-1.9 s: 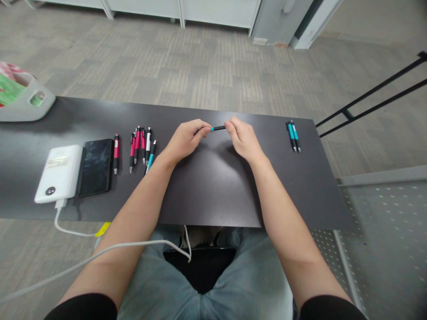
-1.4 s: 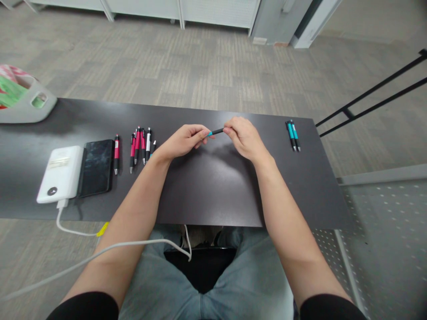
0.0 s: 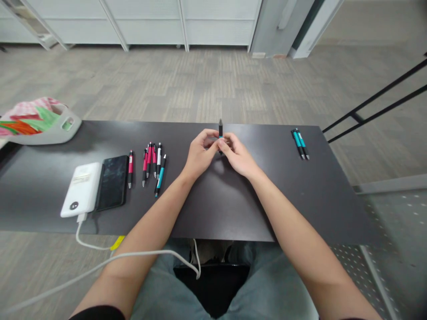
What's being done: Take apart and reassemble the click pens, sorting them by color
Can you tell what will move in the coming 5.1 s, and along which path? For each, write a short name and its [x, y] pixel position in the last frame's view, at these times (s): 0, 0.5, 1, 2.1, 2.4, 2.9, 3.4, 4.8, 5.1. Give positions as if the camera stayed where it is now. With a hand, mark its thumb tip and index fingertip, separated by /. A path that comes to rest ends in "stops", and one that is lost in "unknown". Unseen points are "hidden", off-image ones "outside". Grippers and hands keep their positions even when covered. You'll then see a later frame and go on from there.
teal click pen: [221, 136] [215, 140] [215, 142] [217, 139] [213, 130] [217, 138] [216, 137] [248, 127] [306, 130]
left hand: [227, 137]/[217, 137] [202, 119]/[208, 129] [200, 118]/[207, 130] [204, 119]/[208, 121] [198, 115]/[199, 119] [209, 127]/[212, 127] [206, 119]/[207, 123] [195, 113]/[199, 126] [208, 131]/[208, 135]
right hand: [210, 142]/[217, 141] [210, 145]/[217, 147] [210, 138]/[215, 149] [214, 138]/[220, 147] [218, 135]/[227, 135] [215, 137]/[220, 147] [213, 136]/[218, 145] [242, 124]/[251, 129] [294, 122]/[305, 128]

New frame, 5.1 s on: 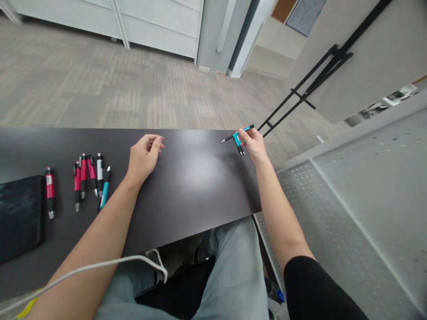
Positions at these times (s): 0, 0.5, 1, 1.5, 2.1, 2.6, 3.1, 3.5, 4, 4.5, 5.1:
teal click pen: [239, 133] [235, 138] [238, 140] [238, 141] stops
teal click pen (barrel): [105, 191] [105, 191] [105, 191] [105, 191] [105, 191] [106, 194] [139, 186] [165, 180] [202, 139] [185, 143] [183, 144]
black pen grip section: [107, 176] [107, 176] [107, 176] [107, 176] hidden hidden hidden hidden [189, 140] [177, 138] [177, 141]
left hand: [162, 137]/[162, 141] [170, 147]/[171, 149] [170, 149]/[172, 150] [171, 149]/[173, 152] [119, 190]/[110, 189] [117, 199]/[106, 212] unknown
right hand: [232, 127]/[239, 132] [229, 144]/[233, 137] [238, 147]/[239, 142] [237, 150]/[238, 144] [207, 184]/[204, 180] [207, 183]/[202, 179] [207, 183]/[203, 180] [177, 179]/[173, 172] [191, 135]/[197, 138] [185, 147]/[185, 145] [175, 144]/[181, 151]

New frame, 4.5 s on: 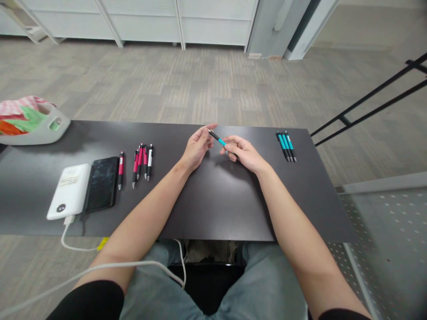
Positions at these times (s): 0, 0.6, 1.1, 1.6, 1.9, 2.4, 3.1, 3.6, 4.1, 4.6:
black pen grip section: [214, 135] [214, 138] [215, 137] [216, 138] [222, 132] [224, 131] [216, 140] [211, 135] [212, 137] [215, 138]
small silver pen tip: hidden hidden hidden hidden [202, 125] [208, 143] hidden hidden hidden hidden
left hand: [211, 124]/[214, 128] [207, 126]/[210, 134] [210, 126]/[212, 131] [211, 125]/[211, 130] [203, 125]/[203, 126] [209, 147]/[209, 144] [215, 130]/[220, 136] [216, 126]/[216, 135] stops
right hand: [220, 145]/[221, 143] [212, 141]/[217, 149] [216, 140]/[219, 147] [213, 144]/[218, 144] [221, 136]/[222, 142] [223, 136]/[226, 141] [212, 135]/[216, 153] [212, 140]/[210, 146] [212, 140]/[216, 149] [209, 145]/[215, 144]

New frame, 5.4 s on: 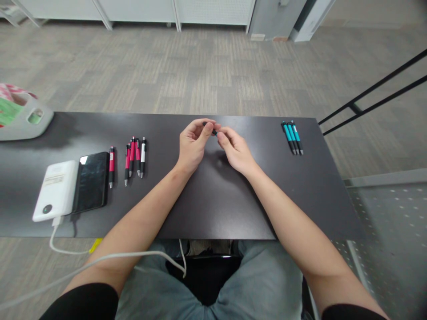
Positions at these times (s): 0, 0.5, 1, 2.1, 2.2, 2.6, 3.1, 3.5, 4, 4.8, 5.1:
black pen grip section: [212, 129] [208, 125] hidden [213, 137] stops
white ink refill: hidden [214, 131] [222, 124] [227, 122] [226, 122] [219, 129] [223, 122] [231, 117] [233, 116] [233, 132] [233, 150]
left hand: [215, 118]/[211, 125] [206, 108]/[205, 117] [194, 104]/[197, 112] [215, 146]/[214, 131] [215, 147]/[214, 131] [221, 128]/[215, 127] [207, 119]/[203, 123] [218, 138]/[222, 129] [220, 141]/[223, 132] [228, 136]/[233, 138] [230, 154]/[237, 158]
right hand: [211, 132]/[213, 138] [210, 133]/[214, 136] [220, 126]/[223, 133] [225, 122]/[226, 130] [224, 123]/[226, 131] [218, 131]/[221, 137] [223, 126]/[225, 132] [232, 119]/[231, 127] [235, 119]/[234, 126] [248, 105]/[241, 123] [250, 103]/[243, 123]

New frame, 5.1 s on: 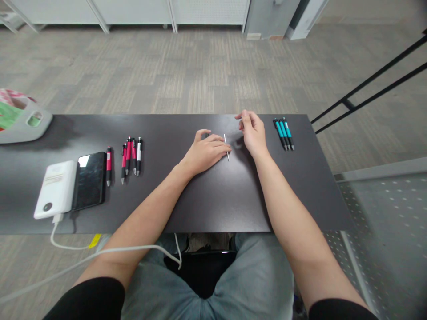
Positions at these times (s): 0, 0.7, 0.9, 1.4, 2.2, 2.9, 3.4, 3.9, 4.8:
teal click pen (barrel): hidden [236, 125] [238, 132] [236, 134] [241, 125] [233, 141] [235, 139] [235, 134] [235, 125]
white ink refill: [227, 148] [220, 139] stops
left hand: [224, 151]/[231, 156] [223, 152]/[226, 151] [221, 150]/[225, 150] [208, 133]/[210, 135] [204, 130]/[206, 134] [200, 128]/[201, 131] [200, 128]/[201, 131] [199, 125]/[200, 129] [214, 138]/[214, 131]
right hand: [240, 102]/[235, 121] [231, 125]/[233, 127] [233, 133]/[235, 132] [229, 137]/[231, 136] [235, 130]/[235, 128] [236, 135]/[236, 133] [237, 135]/[234, 131] [233, 136]/[241, 137] [213, 129]/[223, 133]

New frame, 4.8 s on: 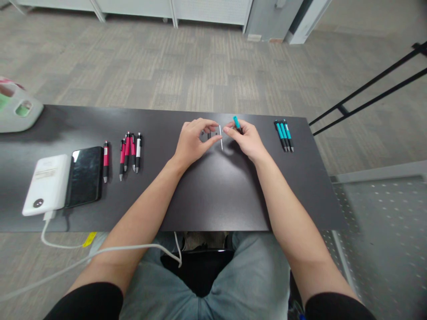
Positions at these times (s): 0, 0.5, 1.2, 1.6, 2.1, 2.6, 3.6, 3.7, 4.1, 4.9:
teal click pen (barrel): [238, 124] [236, 125] [224, 130] [221, 131] [206, 125] [202, 123] [212, 133] [214, 135] [218, 133] [210, 127]
white ink refill: [221, 138] [221, 138] [221, 138] [221, 138] [220, 137] [236, 136] [234, 130] [233, 125] [227, 126] [216, 113]
small white click mechanism piece: [224, 129] [216, 125] [216, 125] hidden hidden hidden hidden hidden hidden hidden
left hand: [216, 136]/[216, 129] [212, 123]/[212, 126] [215, 124]/[211, 122] [218, 133]/[216, 127] [208, 117]/[202, 113] [211, 120]/[209, 118] [217, 136]/[218, 132] [219, 137]/[220, 134] [221, 137]/[219, 134] [214, 129]/[209, 125]
right hand: [216, 127]/[225, 132] [224, 114]/[218, 130] [215, 136]/[215, 135] [210, 138]/[213, 139] [222, 140]/[224, 137] [241, 147]/[243, 146] [228, 131]/[234, 131] [224, 125]/[231, 127] [216, 125]/[223, 129] [218, 133]/[215, 128]

